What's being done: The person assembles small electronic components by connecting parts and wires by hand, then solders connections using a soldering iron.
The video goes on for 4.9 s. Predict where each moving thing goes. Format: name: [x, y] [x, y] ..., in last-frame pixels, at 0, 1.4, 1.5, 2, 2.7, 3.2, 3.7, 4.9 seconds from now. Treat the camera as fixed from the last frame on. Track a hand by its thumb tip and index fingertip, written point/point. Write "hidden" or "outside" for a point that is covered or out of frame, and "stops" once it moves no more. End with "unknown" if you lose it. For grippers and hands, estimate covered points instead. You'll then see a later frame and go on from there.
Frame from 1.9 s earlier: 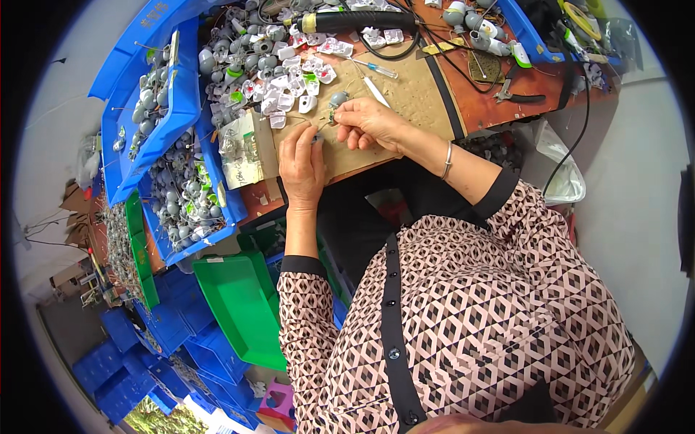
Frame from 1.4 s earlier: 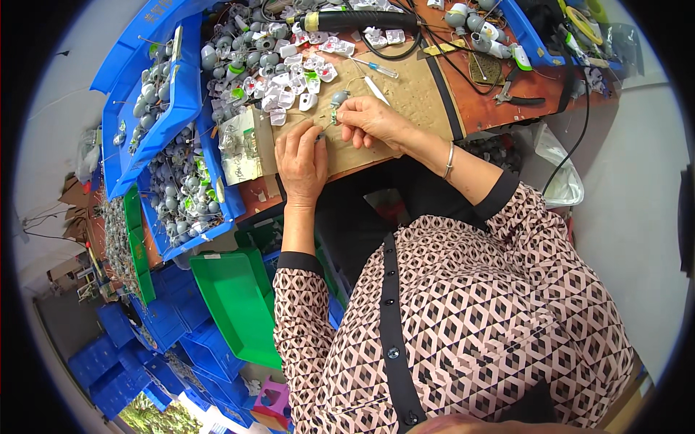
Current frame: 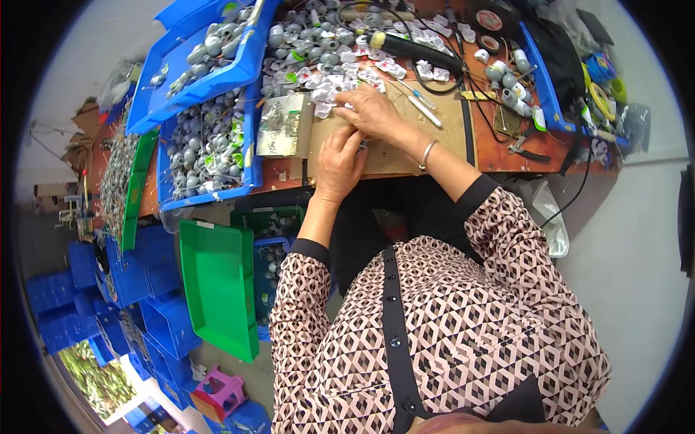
left hand: [369, 151]/[368, 131] [313, 125]/[307, 123] [314, 126]/[308, 124] [317, 140]/[304, 125] [320, 140]/[307, 124] [316, 141]/[305, 127] [316, 141]/[305, 128] [323, 144]/[318, 128]
right hand: [343, 113]/[342, 103] [316, 121]/[316, 120] [317, 122]/[319, 122] [318, 113]/[322, 118] [319, 113]/[321, 120] [312, 118]/[318, 122] [313, 116]/[323, 114] [452, 177]/[444, 174]

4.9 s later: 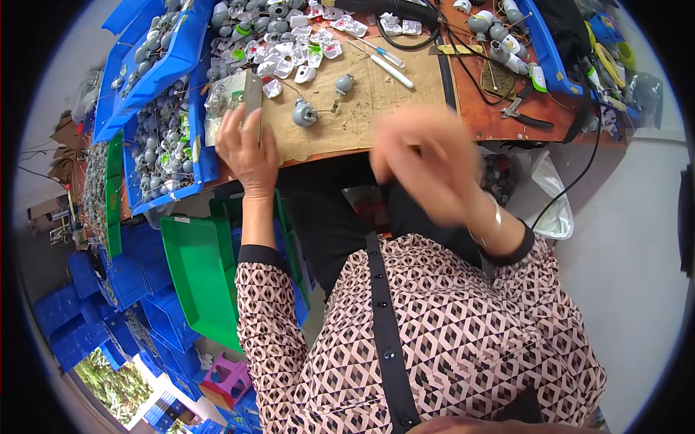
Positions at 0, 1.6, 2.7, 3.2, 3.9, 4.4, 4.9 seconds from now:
round grey plastic housing with wires: [304, 114] [314, 122] hidden [315, 125] [314, 125] [313, 125] hidden
left hand: [273, 126]/[263, 110] [329, 125]/[320, 111] unknown
right hand: [394, 157]/[381, 154] [337, 105]/[334, 112] [343, 107]/[344, 114] stops

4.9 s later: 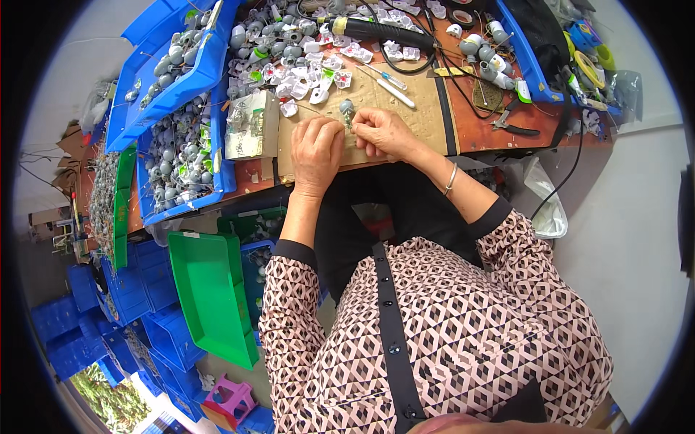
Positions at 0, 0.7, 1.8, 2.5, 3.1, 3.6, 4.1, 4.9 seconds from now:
left hand: [347, 132]/[346, 127] [356, 127]/[352, 124] stops
right hand: [357, 127]/[359, 136] [366, 123]/[366, 131] [365, 123]/[369, 125] [369, 122]/[373, 130] [369, 123]/[370, 130] [368, 122]/[372, 127] [367, 120]/[370, 123] [364, 125]/[367, 121]

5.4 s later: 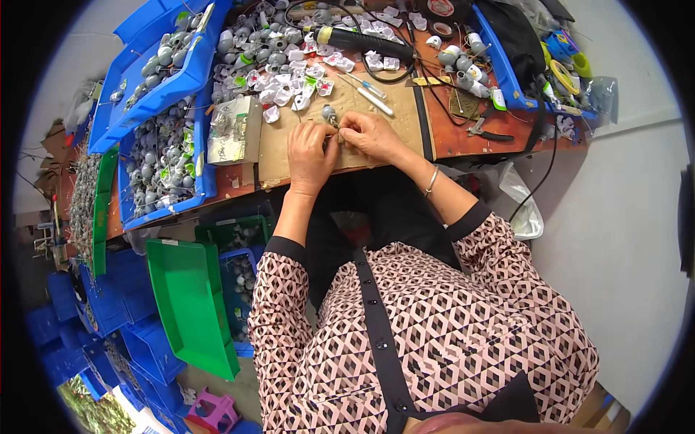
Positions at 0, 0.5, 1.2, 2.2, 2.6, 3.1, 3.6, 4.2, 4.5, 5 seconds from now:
soldering iron with grey and black handle: [406, 17] [406, 17] [405, 16] [455, 11] [426, 76] [351, 131] [348, 131] [346, 134] [345, 133] [350, 105]
left hand: [340, 137]/[337, 135] [340, 139]/[340, 136] [342, 146]/[341, 144] [337, 140]/[336, 139] [336, 139]/[335, 138] [335, 142]/[335, 138] [336, 143]/[335, 139] [334, 142]/[333, 140] [329, 143]/[325, 142] [326, 140]/[323, 139]
right hand: [346, 134]/[348, 135] [347, 135]/[349, 135] [419, 27]/[405, 23] [457, 19]/[457, 13] [403, 114]/[417, 97] [356, 167]/[357, 158] [353, 169]/[355, 161] [352, 169]/[352, 159] [350, 167]/[352, 158] [356, 136]/[348, 130]

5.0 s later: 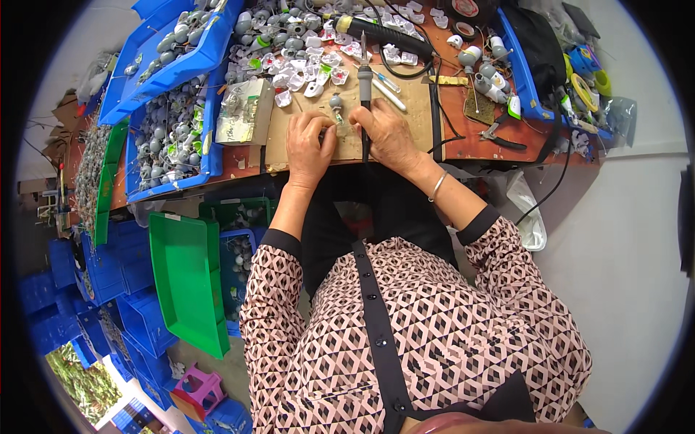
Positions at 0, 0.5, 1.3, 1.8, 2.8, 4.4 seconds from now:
soldering iron with grey and black handle: [365, 95] [361, 89] [364, 90] [364, 90] [423, 145] [407, 149]
left hand: [338, 128]/[335, 127] [343, 123]/[339, 122] [345, 122]/[341, 120] [349, 124]/[344, 122] [351, 134]/[349, 131] unknown
right hand: [368, 127]/[361, 120] [355, 116]/[356, 110] [355, 116]/[359, 107] [357, 118]/[359, 110] [439, 165]/[431, 143] [430, 165]/[414, 151]

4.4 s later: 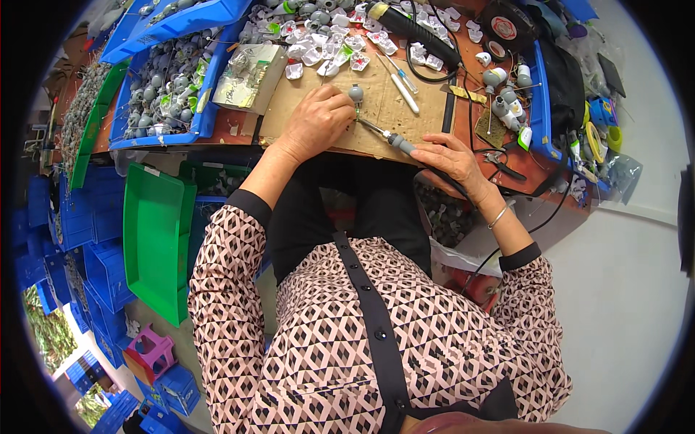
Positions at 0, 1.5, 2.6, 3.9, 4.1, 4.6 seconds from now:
soldering iron with grey and black handle: [410, 150] [413, 148] [410, 147] [419, 147] [411, 129] [427, 146]
right hand: [430, 171]/[419, 153] [433, 168]/[418, 155] [432, 167]/[417, 153] [432, 172]/[421, 157] [411, 162]/[405, 146] [426, 183]/[432, 158]

